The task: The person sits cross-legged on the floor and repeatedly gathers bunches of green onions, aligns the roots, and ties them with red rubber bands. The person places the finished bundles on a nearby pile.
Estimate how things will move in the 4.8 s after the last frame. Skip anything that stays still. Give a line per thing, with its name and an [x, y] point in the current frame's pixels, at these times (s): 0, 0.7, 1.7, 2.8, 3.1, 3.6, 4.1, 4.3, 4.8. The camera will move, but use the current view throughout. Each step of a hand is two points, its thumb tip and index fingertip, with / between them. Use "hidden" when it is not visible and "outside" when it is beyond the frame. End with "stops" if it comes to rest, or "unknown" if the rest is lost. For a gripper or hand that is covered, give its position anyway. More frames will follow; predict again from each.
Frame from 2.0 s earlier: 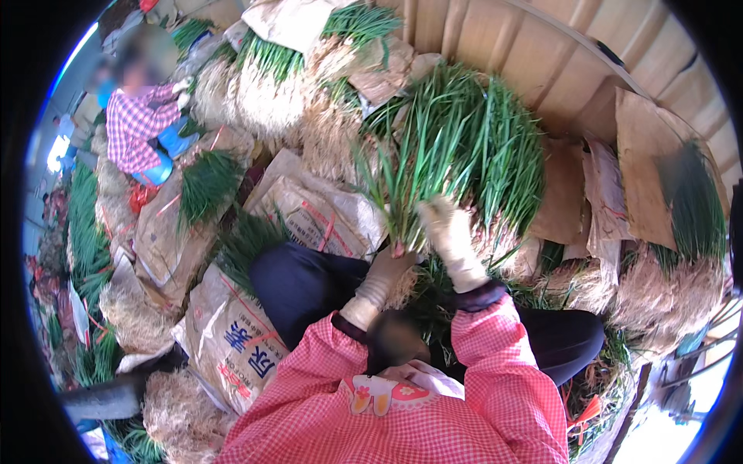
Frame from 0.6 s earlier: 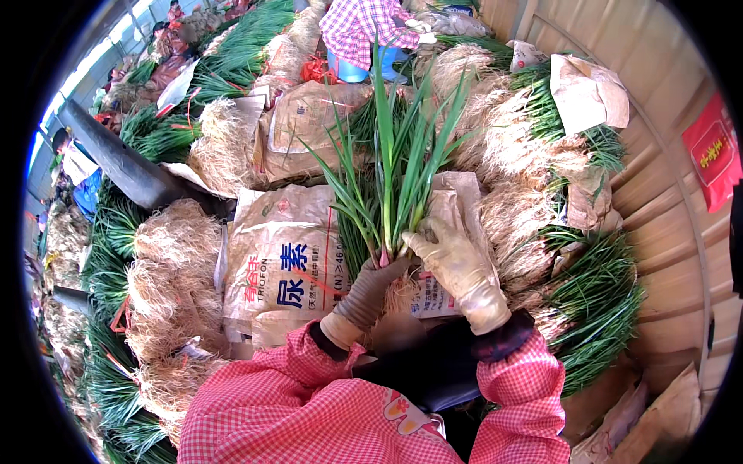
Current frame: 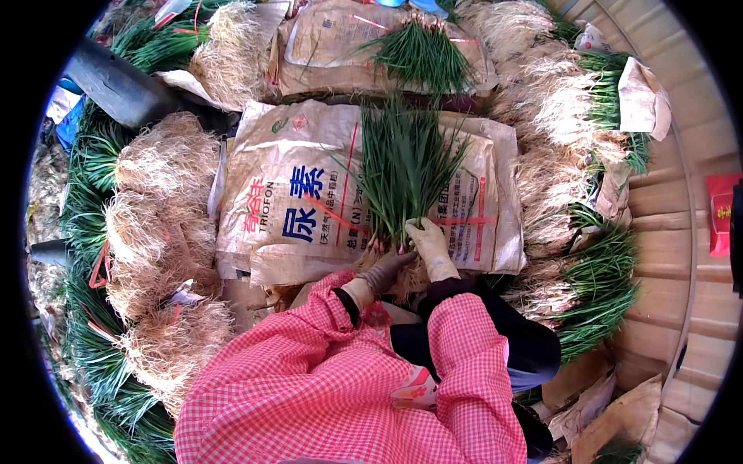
bunch of trimmed green onions: [406, 186] [416, 194] [417, 186] [401, 186] [410, 177] [439, 155] stops
large armful of green onions: hidden hidden hidden hidden hidden [589, 278] [589, 278] [589, 278] [600, 266]
loose green onion leaf: hidden hidden hidden [447, 196] [460, 197] [575, 245] hidden hidden hidden
left hand: [411, 253]/[419, 251] [403, 252]/[408, 244] [413, 252]/[418, 237] [399, 253]/[392, 240] [409, 238]/[408, 224] [498, 207]/[503, 199] [594, 248]/[592, 248] [574, 264]/[567, 244] [591, 258]/[576, 248]
right hand: [407, 226]/[409, 227] [415, 229]/[414, 231] [411, 217]/[413, 223] [449, 222]/[448, 226] [473, 217]/[471, 218] [568, 321]/[571, 317] [554, 304]/[554, 300] [567, 288]/[573, 297] [601, 273]/[600, 278]

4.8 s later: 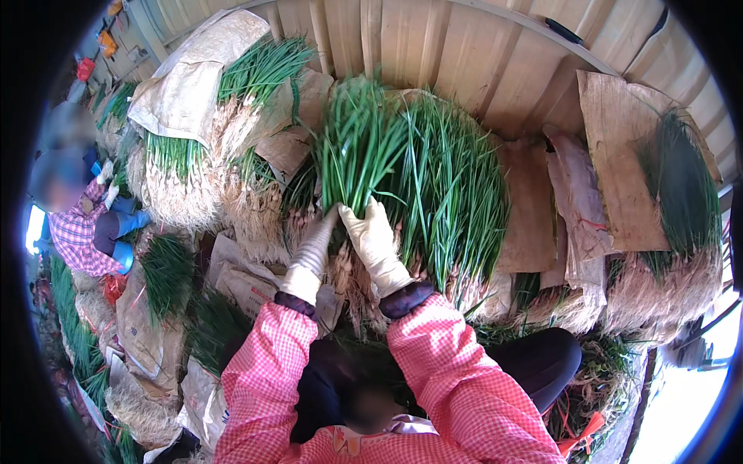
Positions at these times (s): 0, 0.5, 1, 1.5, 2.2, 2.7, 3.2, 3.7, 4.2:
large armful of green onions: [358, 186] [422, 210] [440, 183] [416, 232] [428, 243] [411, 229] stops
handful of green onions with roots: hidden hidden hidden hidden hidden [455, 291] [410, 313] [403, 303] [402, 296]
left hand: [336, 206]/[332, 211] [421, 248]/[404, 240] [450, 240]/[426, 208] [397, 270]/[392, 258] [383, 298]/[371, 281] [424, 353]/[431, 350] [391, 362]/[400, 362] [396, 358]/[374, 331] [390, 359]/[375, 335]
right hand: [346, 208]/[365, 198] [443, 241]/[431, 233] [471, 221]/[441, 215] [436, 259]/[433, 247] [491, 267]/[477, 262] [442, 323]/[429, 315] [399, 361]/[392, 351] [399, 346]/[406, 338] [410, 324]/[423, 310]

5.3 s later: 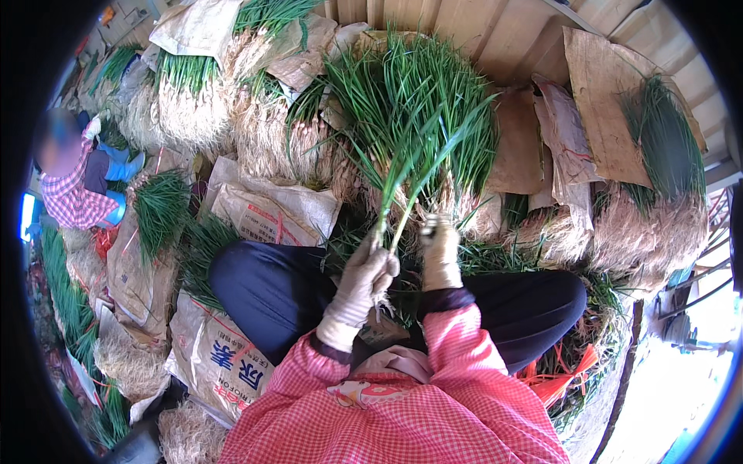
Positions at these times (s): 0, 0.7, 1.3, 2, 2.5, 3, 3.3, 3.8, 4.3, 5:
handful of green onions with roots: [395, 203] [346, 215] [322, 217] [347, 214] [320, 200] [305, 213] [362, 215] [318, 210] [347, 222] [352, 204]
left hand: [382, 249]/[387, 228] [378, 242]/[385, 235] [360, 233]/[370, 226] [380, 235]/[387, 243] [366, 230]/[373, 227] [353, 224]/[365, 222] [385, 243]/[391, 252] [353, 234]/[366, 231] [379, 240]/[391, 237] [386, 233]/[389, 228]
right hand: [446, 212]/[434, 216] [437, 180]/[435, 175] [404, 256]/[410, 249] [390, 209]/[389, 211] [406, 202]/[414, 189] [405, 192]/[400, 198] [382, 214]/[386, 214] [377, 233]/[376, 236] [420, 216]/[434, 213] [419, 199]/[417, 204]

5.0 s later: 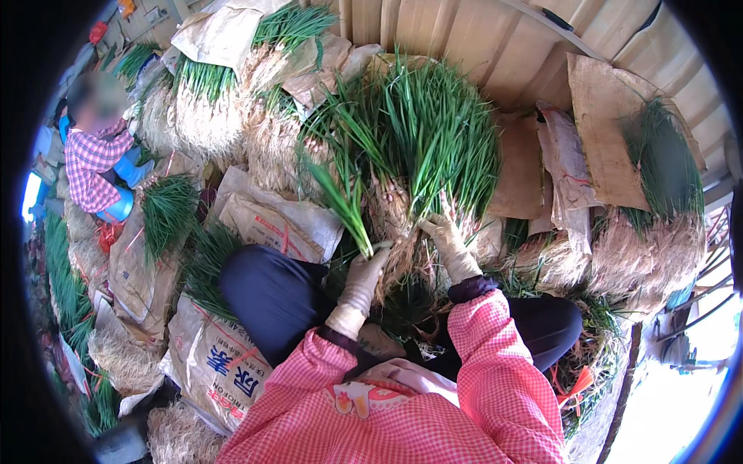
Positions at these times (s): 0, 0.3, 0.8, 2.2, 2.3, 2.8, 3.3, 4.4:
handful of green onions with roots: [354, 223] [360, 229] [364, 234] [365, 230] [365, 230] [363, 230] [367, 229] [380, 227]
left hand: [386, 252]/[389, 247] [383, 253]/[388, 251] [393, 263]/[396, 258] [379, 256]/[379, 254] [379, 256]/[378, 254] [375, 255]/[377, 254] [376, 255]/[377, 255] [381, 258]/[389, 262]
right hand: [418, 221]/[416, 225] [408, 237]/[404, 232] [407, 237]/[416, 214] [406, 223]/[413, 206] [403, 226]/[414, 205] [400, 229]/[404, 203] [408, 232]/[409, 221] [426, 234]/[423, 227]

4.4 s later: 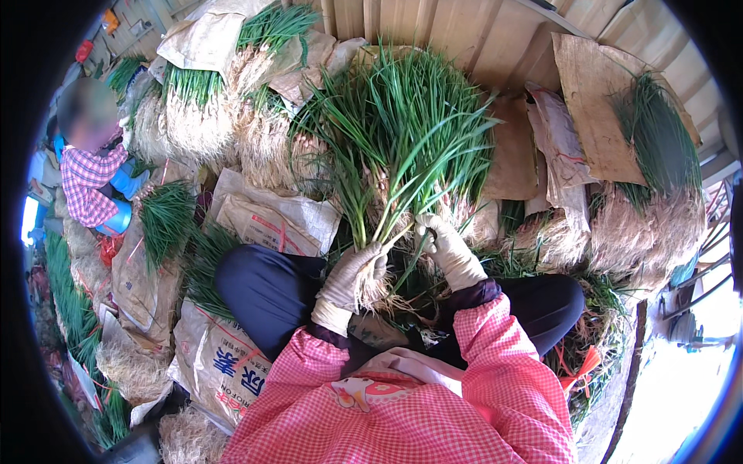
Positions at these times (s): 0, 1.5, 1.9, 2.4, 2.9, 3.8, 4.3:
handful of green onions with roots: [374, 215] [345, 206] [374, 212] [364, 222] [361, 229] [346, 231] [334, 226]
left hand: [377, 246]/[385, 250] [373, 242]/[386, 234] [390, 249]/[399, 248] [393, 264]/[397, 263] [389, 259]/[389, 257] [374, 257]/[381, 253] [379, 256]/[382, 247]
right hand: [421, 219]/[418, 213] [452, 157]/[451, 161] [397, 247]/[394, 246] [403, 226]/[417, 209] [387, 242]/[390, 238] [419, 234]/[434, 226] [450, 186]/[449, 181]

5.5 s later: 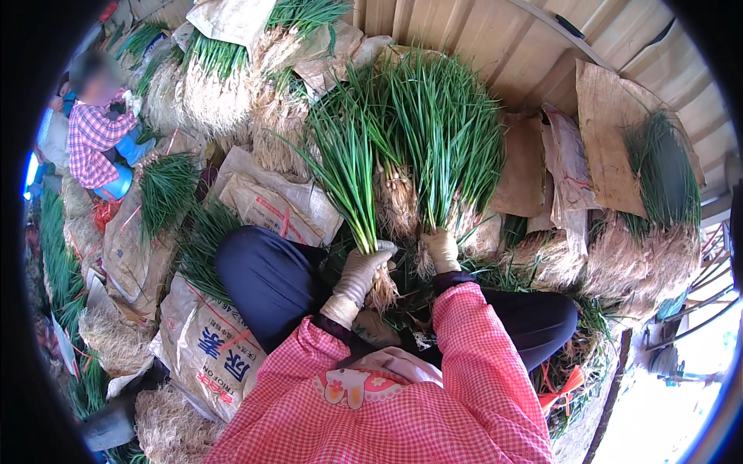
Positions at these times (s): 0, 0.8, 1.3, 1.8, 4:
handful of green onions with roots: [358, 209] [362, 245] [366, 224] stops
left hand: [391, 249]/[391, 244] [389, 282]/[391, 276] [393, 249]/[404, 250] [398, 265]/[399, 257] [394, 262]/[400, 262]
right hand: [423, 235]/[432, 235] [463, 205]/[453, 200] [389, 257]/[397, 243] [408, 226]/[407, 228] [450, 227]/[449, 232]

